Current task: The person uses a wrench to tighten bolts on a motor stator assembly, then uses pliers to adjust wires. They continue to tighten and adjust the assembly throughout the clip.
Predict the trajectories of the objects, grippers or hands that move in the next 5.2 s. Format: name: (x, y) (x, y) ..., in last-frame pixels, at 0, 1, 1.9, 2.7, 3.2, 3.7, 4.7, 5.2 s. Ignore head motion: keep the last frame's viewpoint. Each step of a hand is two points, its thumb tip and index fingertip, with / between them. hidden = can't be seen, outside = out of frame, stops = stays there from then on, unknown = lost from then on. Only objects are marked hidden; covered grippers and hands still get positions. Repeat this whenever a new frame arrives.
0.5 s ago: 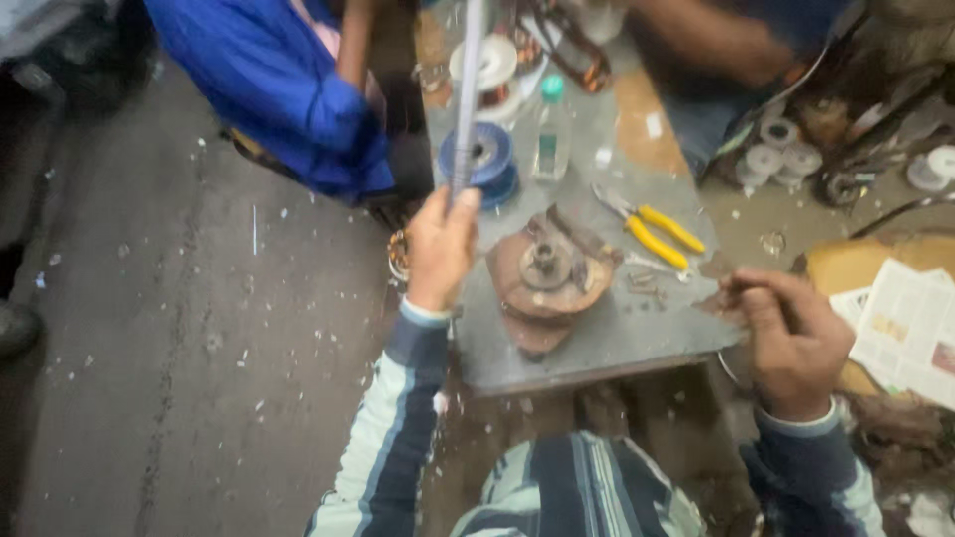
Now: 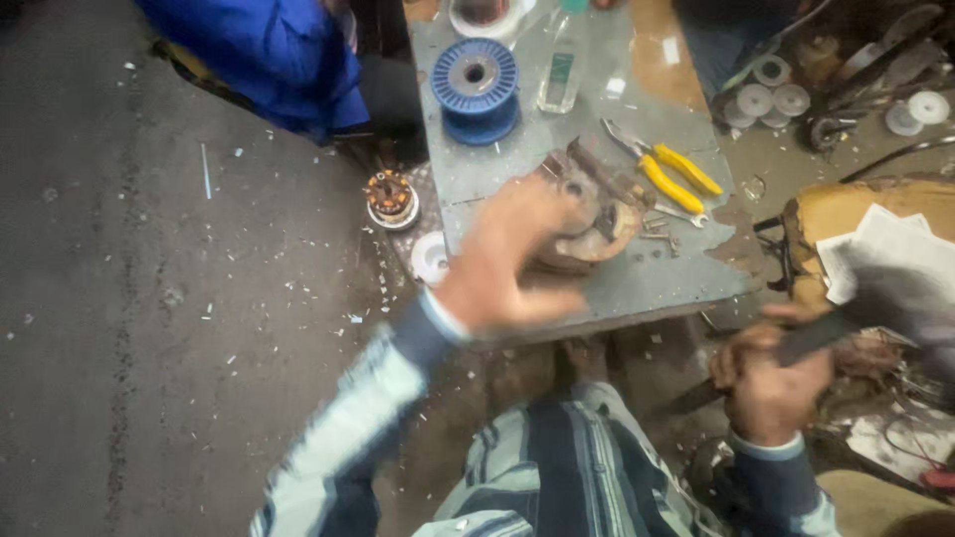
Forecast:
steel-handled hammer: (813, 336) (675, 323) (700, 243) (645, 196) (678, 223) stops
motor stator assembly: (585, 209) (568, 220) (525, 143) (407, 237) (407, 240) (403, 239) (452, 297) (516, 342)
rusty triangular motor end cover: (563, 280) (563, 280) (547, 201) (517, 171) stops
left hand: (585, 309)/(590, 218) (587, 207)/(556, 159) (488, 104)/(487, 73) (340, 257)/(368, 217) (337, 258)/(362, 230) (341, 248)/(366, 234) (427, 275)/(458, 254) (500, 325)/(536, 304)
right hand: (747, 327)/(756, 315) (672, 333)/(650, 337) (710, 258)/(716, 258) (630, 189)/(640, 181) (525, 175)/(509, 162) (539, 177)/(523, 165) (531, 328)/(532, 276) (546, 414)/(534, 274)

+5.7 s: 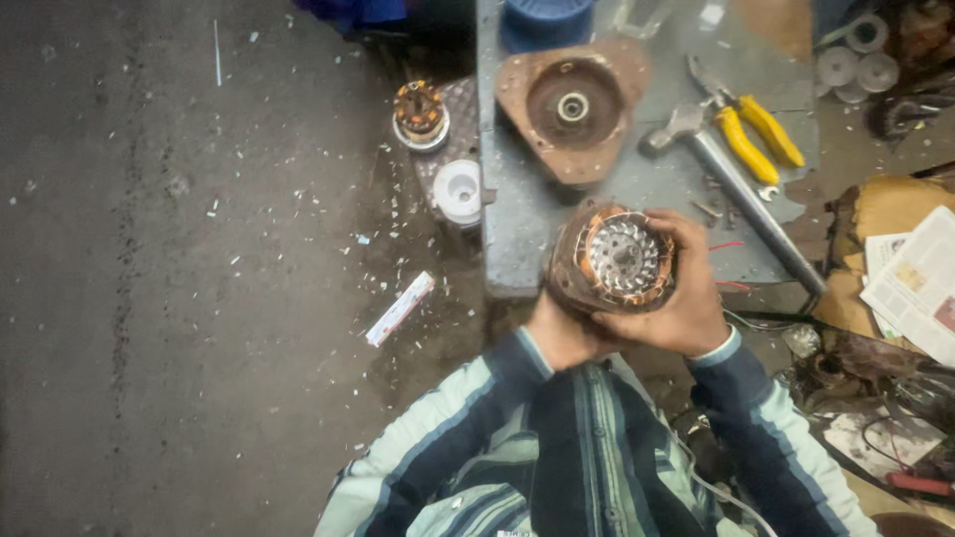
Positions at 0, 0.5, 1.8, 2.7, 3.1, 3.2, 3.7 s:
steel-handled hammer: (736, 186) (736, 186) (838, 162) (746, 262) (722, 239) (722, 234) (752, 306)
motor stator assembly: (615, 261) (629, 244) (658, 215) (658, 198) (656, 209) (655, 209) (661, 202)
left hand: (560, 253)/(626, 261) (609, 301)/(620, 178) (666, 253)/(633, 189) (674, 233)/(632, 169) (671, 242)/(632, 178) (669, 246)/(629, 177) (664, 225)/(612, 199)
right hand: (600, 315)/(656, 219) (619, 285)/(648, 209) (818, 200)/(818, 186) (739, 244)/(725, 238) (732, 239)/(723, 233) (731, 236)/(716, 233) (746, 300)/(736, 287)

